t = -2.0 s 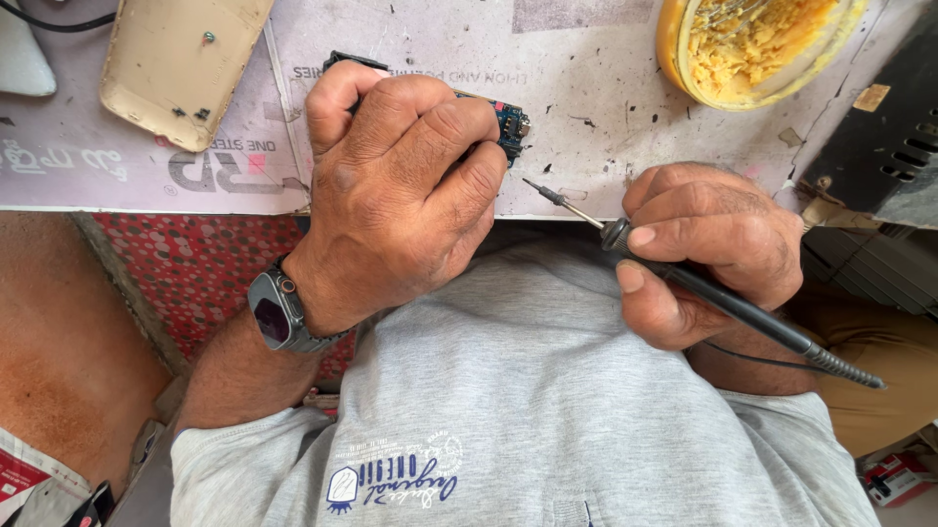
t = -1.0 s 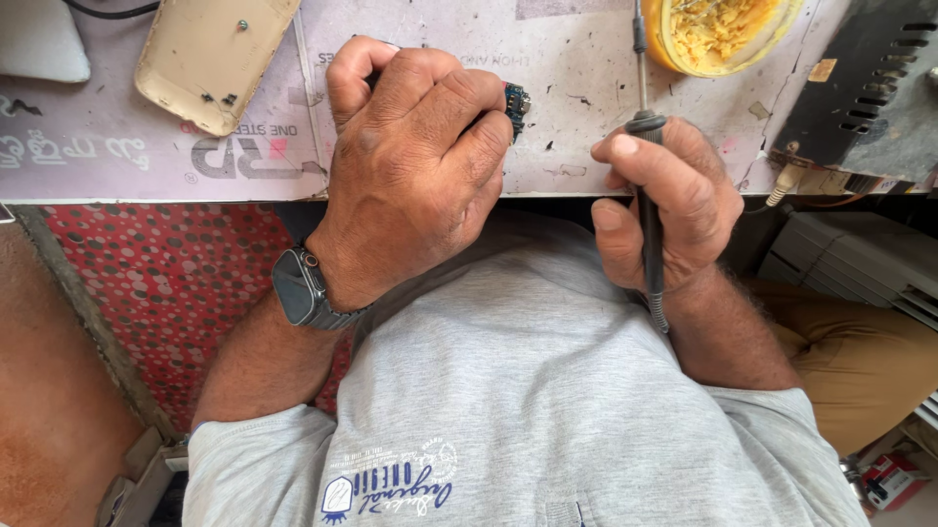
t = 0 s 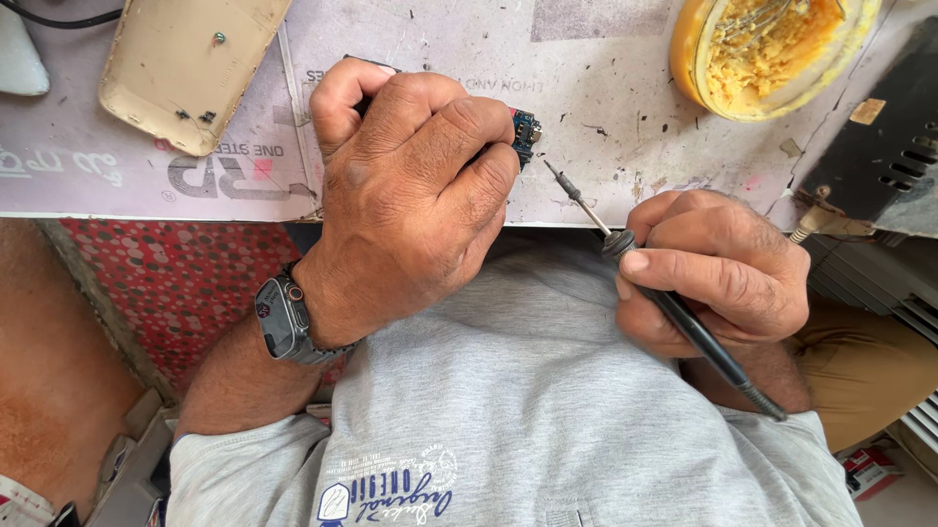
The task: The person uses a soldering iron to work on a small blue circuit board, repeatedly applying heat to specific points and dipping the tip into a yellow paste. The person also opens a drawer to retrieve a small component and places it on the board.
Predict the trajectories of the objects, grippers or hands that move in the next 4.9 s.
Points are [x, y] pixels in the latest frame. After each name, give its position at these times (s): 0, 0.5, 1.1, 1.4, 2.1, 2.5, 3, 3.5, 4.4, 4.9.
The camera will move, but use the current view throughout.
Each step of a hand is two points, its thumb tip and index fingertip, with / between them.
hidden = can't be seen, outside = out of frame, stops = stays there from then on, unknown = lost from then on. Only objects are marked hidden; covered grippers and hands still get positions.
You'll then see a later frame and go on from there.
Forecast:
black soldering iron: [652, 280] [654, 284] [651, 280] [649, 284] [649, 298] [647, 292] [650, 285] [645, 290] [610, 288] [617, 289]
blue phone circuit board in black frame: [437, 113] [433, 116] [424, 116] [422, 115] [427, 118] [427, 116] [421, 111] [413, 115] [417, 116] [421, 116]
left hand: [486, 177]/[503, 159] [481, 182]/[501, 162] [485, 185]/[493, 171] [467, 196]/[481, 186] [474, 194]/[496, 186] [480, 190]/[488, 189] [475, 190]/[482, 182] [467, 195]/[477, 179] [454, 206]/[470, 178] [461, 203]/[474, 177]
right hand: [608, 262]/[633, 245] [600, 289]/[629, 253] [599, 272]/[618, 257] [596, 263]/[614, 253] [587, 266]/[601, 255] [590, 256]/[598, 245] [588, 258]/[599, 242] [576, 273]/[592, 249] [547, 308]/[558, 267] [544, 300]/[563, 269]

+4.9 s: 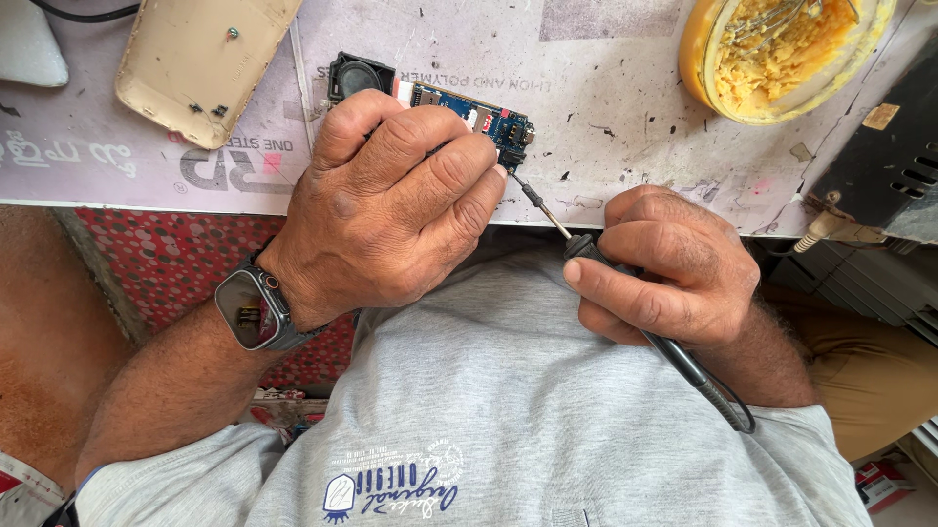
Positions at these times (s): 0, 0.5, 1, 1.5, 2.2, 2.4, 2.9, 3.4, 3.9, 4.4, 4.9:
black soldering iron: [623, 290] [622, 290] [624, 293] [631, 293] [678, 290] [677, 289] [672, 294] [647, 242] [654, 221] [657, 223] [646, 210]
left hand: [468, 200]/[481, 175] [466, 201]/[483, 174] [466, 200]/[483, 174] [464, 200]/[481, 173] [466, 177]/[487, 154] [475, 178]/[489, 156] [481, 188]/[491, 171] [483, 189]/[493, 171] [481, 186]/[499, 177] [482, 198]/[497, 193] [480, 197]/[499, 189]
right hand: [549, 299]/[568, 269] [551, 306]/[568, 268] [551, 296]/[568, 270] [563, 311]/[583, 272] [621, 254]/[634, 247] [625, 252]/[634, 246] [610, 261]/[622, 254] [587, 246]/[608, 221] [597, 253]/[629, 219] [601, 264]/[631, 218] [573, 241]/[617, 206]

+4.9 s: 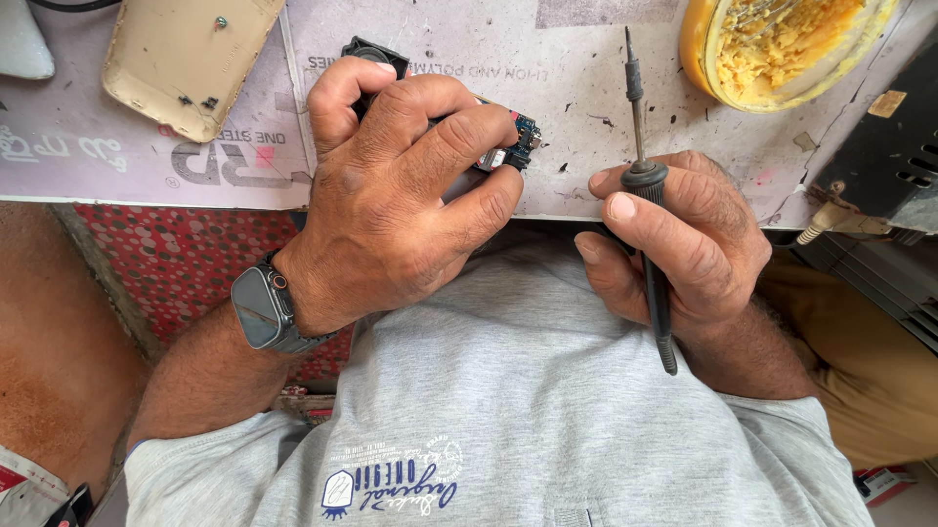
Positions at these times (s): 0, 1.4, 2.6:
black soldering iron: [646, 205] [580, 156] [475, 147]
blue phone circuit board in black frame: [438, 108] [467, 115] [467, 115]
left hand: [479, 193]/[498, 184] [371, 58]/[360, 54] [239, 66]/[247, 114]
right hand: [573, 237]/[618, 202] [537, 142]/[560, 118] [441, 171]/[451, 139]

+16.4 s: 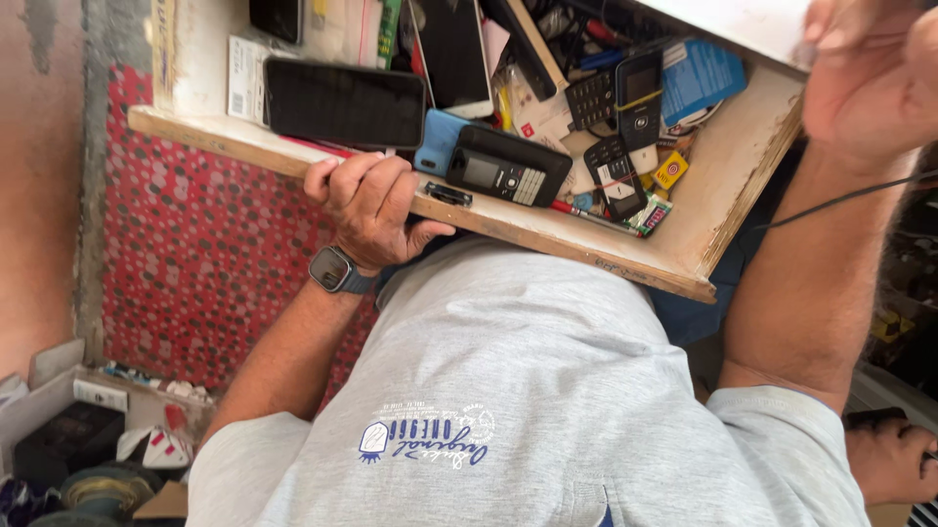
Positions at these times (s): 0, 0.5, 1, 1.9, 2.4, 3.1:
black soldering iron: hidden [827, 80] [798, 91] [835, 177] [832, 170] [797, 195]
blue phone circuit board in black frame: hidden outside outside outside [570, 11] [563, 17]
wooden drawer: [469, 139] [533, 111] hidden hidden hidden hidden
left hand: [466, 226]/[423, 161] [456, 151]/[394, 57] unknown

